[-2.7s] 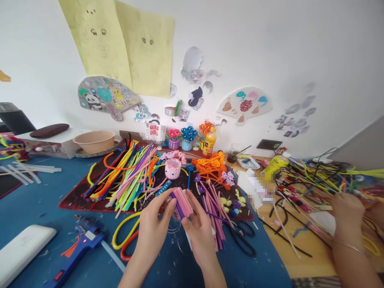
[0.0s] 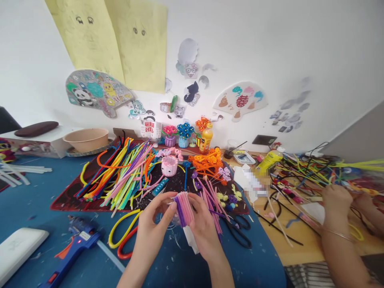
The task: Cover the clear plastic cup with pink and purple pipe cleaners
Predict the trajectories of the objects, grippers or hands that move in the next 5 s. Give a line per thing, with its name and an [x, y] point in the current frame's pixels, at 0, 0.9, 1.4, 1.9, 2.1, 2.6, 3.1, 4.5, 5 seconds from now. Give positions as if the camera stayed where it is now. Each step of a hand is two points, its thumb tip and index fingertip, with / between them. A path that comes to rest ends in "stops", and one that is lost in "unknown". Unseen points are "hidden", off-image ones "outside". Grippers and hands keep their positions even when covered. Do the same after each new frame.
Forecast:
clear plastic cup with pink and purple strips: [183, 209] [186, 215] [187, 214] [177, 199] [177, 188] [178, 184] stops
purple pipe cleaner: [218, 214] [218, 214] [218, 214] [218, 214] [218, 214] [211, 207] [202, 207] [184, 215] [193, 211]
left hand: [176, 203]/[177, 197] [185, 207]/[185, 198] [185, 201]/[186, 195] [175, 194]/[178, 191] [175, 189]/[176, 189] [181, 187]/[180, 191] [174, 198]/[168, 212] [179, 216]/[185, 225] [190, 222]/[188, 242]
right hand: [192, 220]/[189, 196] [187, 216]/[191, 195] [185, 218]/[188, 199] [201, 204]/[199, 194] [212, 206]/[209, 204] [220, 214]/[214, 209] [215, 210]/[209, 209] [211, 201]/[204, 206] [197, 204]/[192, 207]

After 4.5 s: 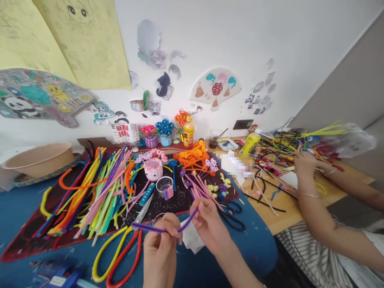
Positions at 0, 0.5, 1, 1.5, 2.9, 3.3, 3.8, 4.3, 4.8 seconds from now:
purple pipe cleaner: [171, 231] [180, 223] [179, 222] [177, 223] [173, 219] [178, 216] [182, 212] stops
left hand: [166, 233]/[176, 238] [179, 235]/[182, 256] [181, 232]/[180, 256] [179, 234]/[175, 259] [166, 228]/[166, 214] [170, 227]/[172, 214] [162, 226]/[171, 215] [169, 220]/[169, 213] [170, 215]/[172, 219]
right hand: [200, 204]/[194, 209] [185, 213]/[181, 216] [179, 217]/[180, 220] [177, 215]/[170, 220] [180, 205]/[177, 207] [188, 201]/[185, 204] [193, 199]/[190, 206] [194, 199]/[193, 204] [191, 201]/[187, 198]

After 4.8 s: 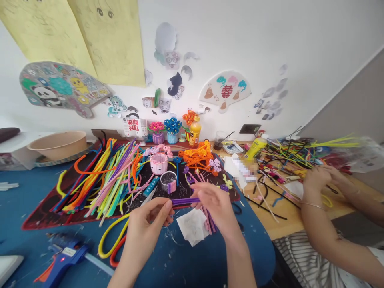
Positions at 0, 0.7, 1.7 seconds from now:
purple pipe cleaner: [184, 202] [181, 204] [176, 207]
right hand: [193, 192]/[190, 190] [175, 202]/[169, 212] [177, 206]/[169, 218]

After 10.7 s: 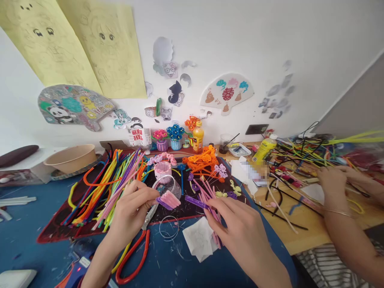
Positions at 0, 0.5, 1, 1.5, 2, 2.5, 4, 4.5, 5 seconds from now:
clear plastic cup with pink and purple strips: [166, 194] [168, 196] [170, 196] [172, 199] [177, 214] [178, 225] [176, 227] [178, 226] [179, 228]
purple pipe cleaner: [197, 203] [193, 207] [190, 205] [186, 204] [188, 211] [189, 222] [186, 223] [187, 223] [188, 226]
left hand: [153, 196]/[160, 199] [154, 200]/[162, 205] [157, 205]/[171, 208] [160, 212]/[172, 213] [164, 207]/[168, 218] [167, 216]/[168, 226] [165, 216]/[166, 225] [165, 216]/[167, 224] [168, 217]/[169, 224]
right hand: [211, 207]/[207, 209] [207, 209]/[203, 214] [198, 206]/[194, 210] [191, 204]/[188, 209] [195, 202]/[192, 193] [185, 223]/[182, 202] [183, 235]/[177, 201] [183, 234]/[180, 204] [180, 216]/[181, 210]

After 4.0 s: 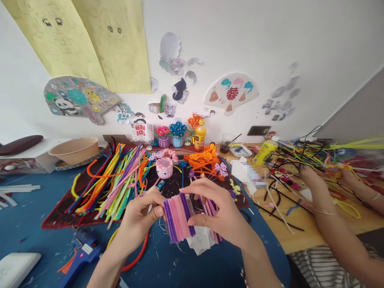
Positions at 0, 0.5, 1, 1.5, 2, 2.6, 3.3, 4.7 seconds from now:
clear plastic cup with pink and purple strips: [178, 218] [180, 217] [181, 219] [180, 220] [179, 216] [180, 218] [183, 222] [190, 210]
purple pipe cleaner: [188, 214] [189, 214] [189, 218] [189, 218] [186, 214] [189, 218] [192, 221] [194, 208]
left hand: [168, 207]/[168, 216] [168, 207]/[169, 215] [171, 208]/[171, 216] [170, 209]/[169, 215] [170, 206]/[168, 213] [170, 208]/[170, 216] [171, 211]/[173, 218] [166, 233]/[194, 226]
right hand: [185, 225]/[180, 194] [185, 224]/[182, 196] [182, 208]/[183, 202] [181, 207]/[183, 205] [184, 236]/[178, 196] [185, 209]/[182, 198] [184, 234]/[185, 198] [196, 223]/[191, 197]

